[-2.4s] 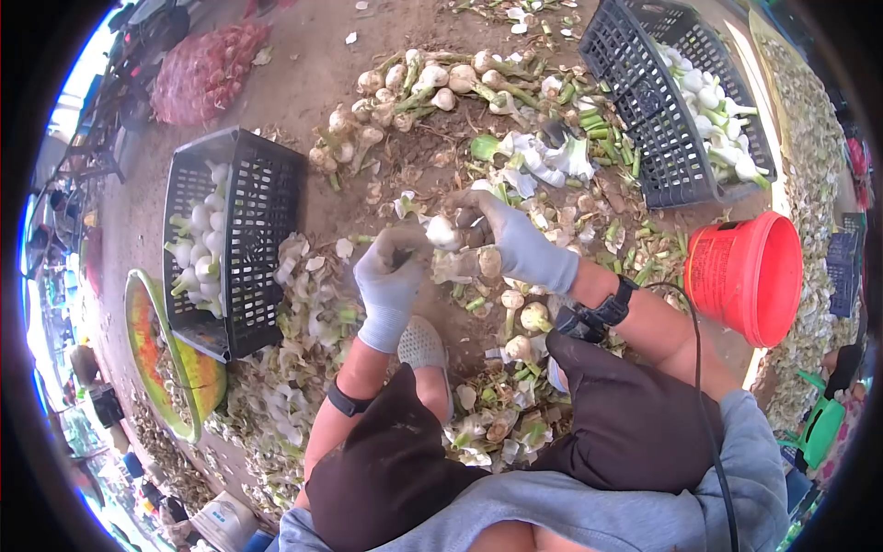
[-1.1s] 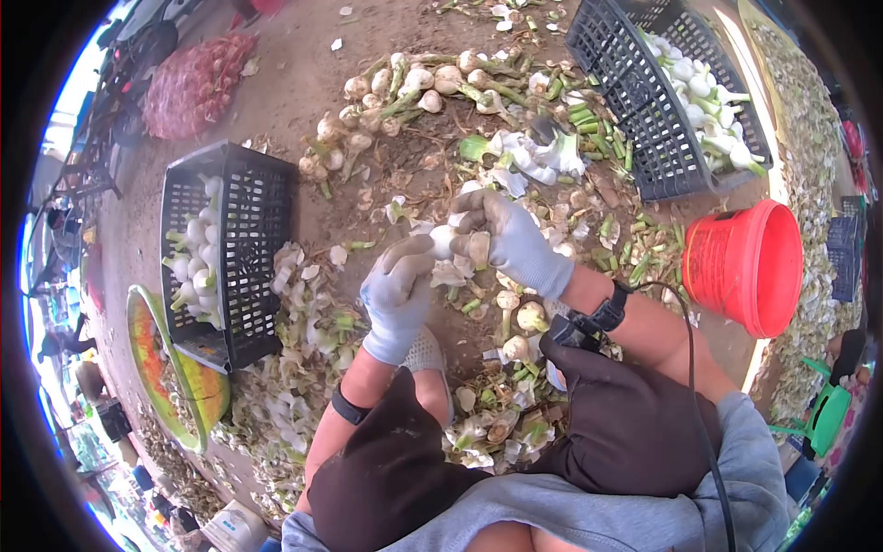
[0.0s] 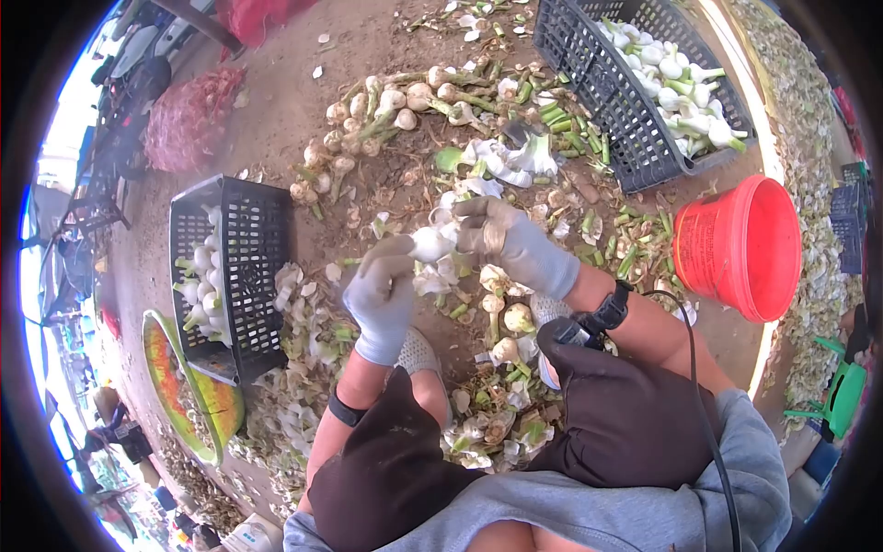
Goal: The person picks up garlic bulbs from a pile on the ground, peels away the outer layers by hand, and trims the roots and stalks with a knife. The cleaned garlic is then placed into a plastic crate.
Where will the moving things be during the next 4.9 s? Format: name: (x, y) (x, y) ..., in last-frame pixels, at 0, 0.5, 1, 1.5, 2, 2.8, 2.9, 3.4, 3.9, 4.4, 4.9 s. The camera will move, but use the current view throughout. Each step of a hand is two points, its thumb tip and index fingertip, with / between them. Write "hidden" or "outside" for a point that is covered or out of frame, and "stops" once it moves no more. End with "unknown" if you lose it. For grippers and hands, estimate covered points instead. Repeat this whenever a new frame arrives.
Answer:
garlic bulb: hidden hidden hidden hidden (397, 260) (399, 267) (400, 271) (385, 274) (364, 283) (428, 267) (515, 206)
left hand: (403, 269)/(410, 264) (407, 270)/(405, 260) (414, 267)/(405, 243) (416, 287)/(413, 268) (415, 267)/(393, 242) (396, 259)/(415, 254) (411, 265)/(407, 252) (387, 271)/(374, 252) (369, 282)/(364, 285) (402, 275)/(409, 266) (424, 255)/(414, 221)
right hand: (462, 233)/(456, 217) (465, 271)/(446, 242) (559, 177)/(545, 152) (541, 186)/(535, 162) (424, 243)/(414, 234) (415, 263)/(408, 249) (413, 261)/(406, 250) (412, 271)/(398, 257) (483, 248)/(468, 234) (439, 262)/(438, 249) (510, 245)/(495, 184)

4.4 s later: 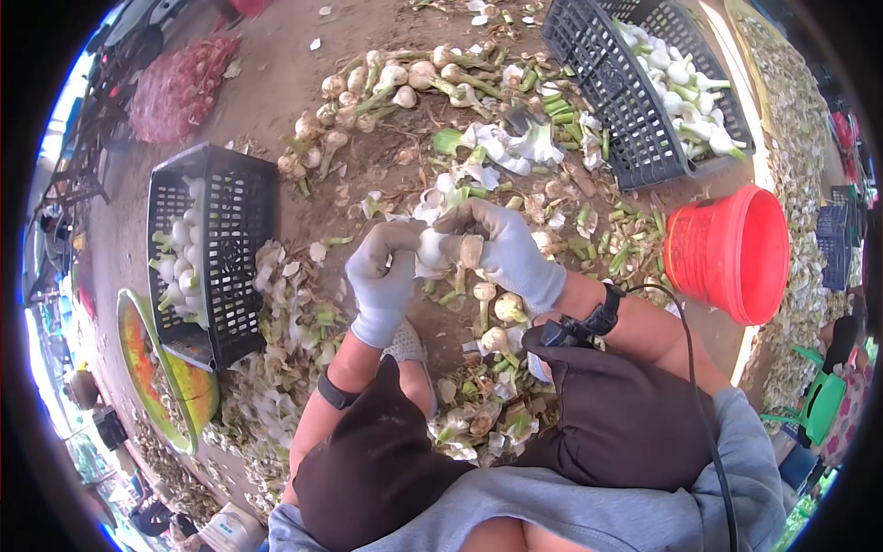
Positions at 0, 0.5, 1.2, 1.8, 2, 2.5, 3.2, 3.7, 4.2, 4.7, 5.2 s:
garlic bulb: (432, 248) (527, 190) hidden hidden hidden hidden hidden hidden hidden hidden hidden
garlic bulb: (520, 267) (520, 267) (531, 251) (431, 242) (408, 246) (380, 249) (179, 252) hidden hidden hidden hidden
garlic bulb: (542, 243) (542, 243) (542, 243) (542, 243) (542, 243) (542, 243) (542, 243) (448, 228) (416, 240) (404, 248) (385, 252)
left hand: (402, 255)/(411, 246) (428, 235)/(421, 198) (463, 269)/(456, 231) (445, 258)/(413, 224) (384, 231)/(410, 227) (377, 241)/(364, 227) (213, 277)/(209, 249) (432, 270)/(393, 196) (428, 258)/(393, 217) (378, 241)/(407, 234) (357, 231)/(400, 237)
right hand: (446, 242)/(443, 229) (520, 230)/(507, 166) (524, 253)/(516, 245) (453, 218)/(437, 234) (441, 250)/(445, 243) (412, 246)/(405, 250) (547, 206)/(545, 169) (460, 221)/(439, 217) (429, 214)/(419, 237) (425, 246)/(421, 231) (419, 252)/(409, 235)

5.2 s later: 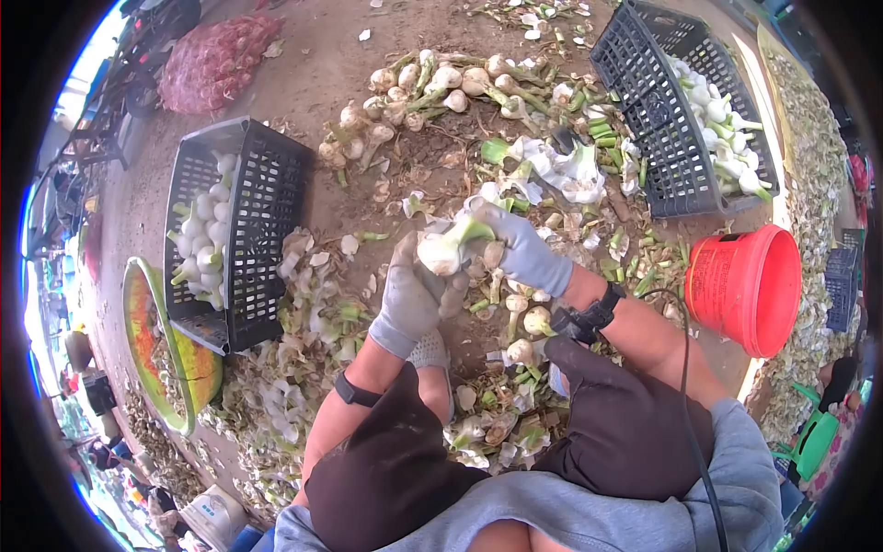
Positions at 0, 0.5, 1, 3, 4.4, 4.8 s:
garlic bulb: hidden hidden hidden (455, 250) (434, 253) (449, 258)
left hand: (413, 229)/(459, 240) (434, 249)/(430, 228) (414, 240)/(429, 234) (485, 270)/(454, 230) (429, 254)/(410, 232) (425, 286)/(431, 283)
right hand: (474, 257)/(465, 239) (468, 234)/(456, 238) (445, 247)/(438, 230) (502, 225)/(490, 224) (472, 244)/(456, 247) (562, 170)/(559, 158)

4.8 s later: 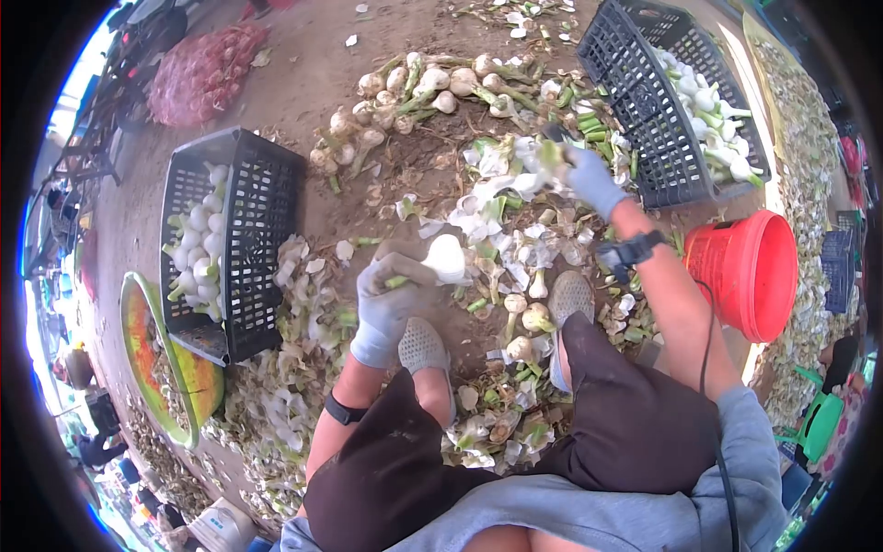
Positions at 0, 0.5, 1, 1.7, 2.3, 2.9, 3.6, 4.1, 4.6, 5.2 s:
garlic bulb: hidden hidden (456, 251) (451, 254) (445, 259) (429, 260) (434, 254) (431, 239) (505, 240) (516, 238)
left hand: (421, 287)/(428, 284) (442, 289)/(444, 265) (466, 267)/(450, 230) (458, 263)/(455, 261) (433, 255)/(459, 268) (434, 246)/(406, 217) (443, 268)/(436, 248) (418, 273)/(403, 259) (470, 264)/(493, 260) (481, 268)/(503, 263)
right hand: (552, 166)/(549, 154) (536, 290)/(524, 279) (471, 238)/(458, 243) (475, 243)/(466, 249) (467, 260)/(465, 249) (459, 257)/(444, 253) (462, 262)/(456, 240) (505, 277)/(500, 268) (511, 262)/(507, 225) (548, 221)/(542, 217)

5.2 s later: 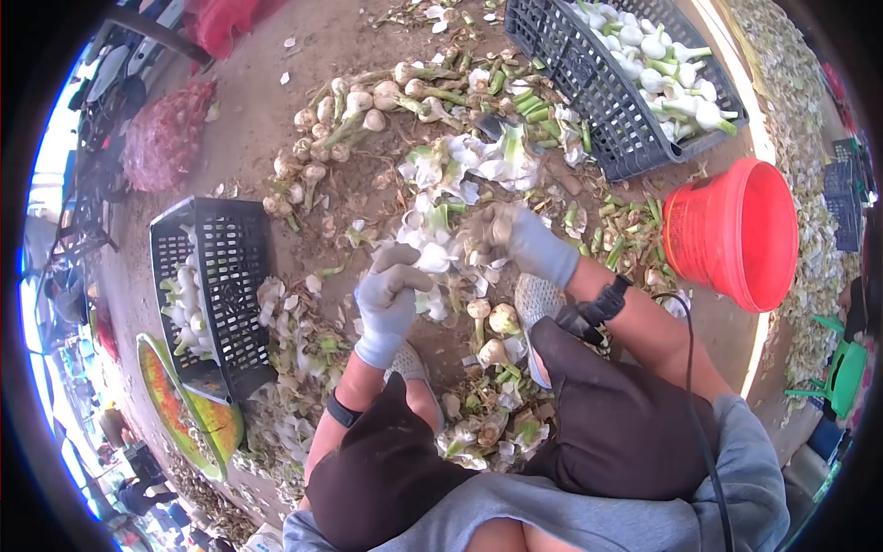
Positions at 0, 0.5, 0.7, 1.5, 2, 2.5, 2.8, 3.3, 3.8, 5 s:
garlic bulb: (433, 258) (440, 261) (540, 146) hidden hidden hidden hidden hidden hidden hidden
garlic bulb: (479, 308) (479, 308) (479, 308) (401, 275) (404, 285) (382, 279) (400, 275) (400, 267) (402, 275) hidden
yellowish garlic bulb: (504, 319) (504, 319) (504, 319) (504, 319) (504, 319) (504, 319) (504, 319) (504, 319) (504, 319) (413, 268)
left hand: (404, 294)/(421, 287) (408, 285)/(415, 268) (383, 279)/(363, 232) (401, 285)/(401, 264) (401, 291)/(398, 282) (370, 272)/(379, 259) (372, 280)/(363, 263) (374, 293)/(370, 276) (377, 311)/(379, 309) (418, 289)/(401, 255)
right hand: (473, 229)/(472, 224) (450, 280)/(434, 216) (556, 170)/(526, 151) (410, 281)/(399, 273) (401, 272)/(400, 280) (389, 276)/(383, 272) (396, 258)/(381, 263) (405, 299)/(394, 231) (436, 237)/(423, 216) (429, 246)/(417, 235)

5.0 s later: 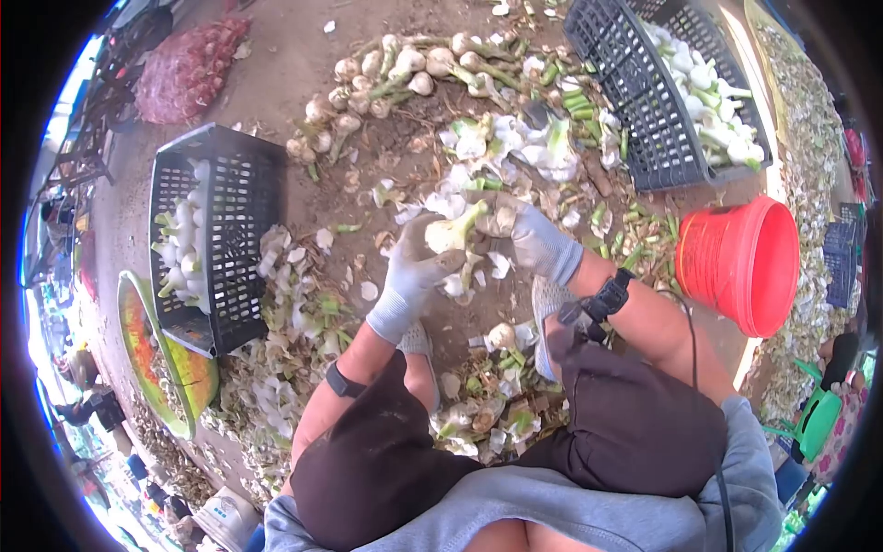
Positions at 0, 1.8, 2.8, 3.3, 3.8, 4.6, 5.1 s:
yellowish garlic bulb: (444, 236) (189, 238) hidden hidden hidden hidden hidden
garlic bulb: (501, 335) (501, 335) (421, 250) (424, 249) (410, 250) (427, 256) (405, 225)
left hand: (462, 254)/(443, 218) (243, 262)/(245, 232) (439, 265)/(403, 233) (435, 256)/(420, 239) (396, 230)/(429, 239) (409, 263)/(409, 249) (381, 251)/(385, 217)
right hand: (481, 212)/(465, 201) (525, 232)/(512, 208) (430, 239)/(424, 241) (434, 240)/(429, 248) (425, 252)/(419, 232) (449, 210)/(447, 193) (439, 275)/(419, 186)

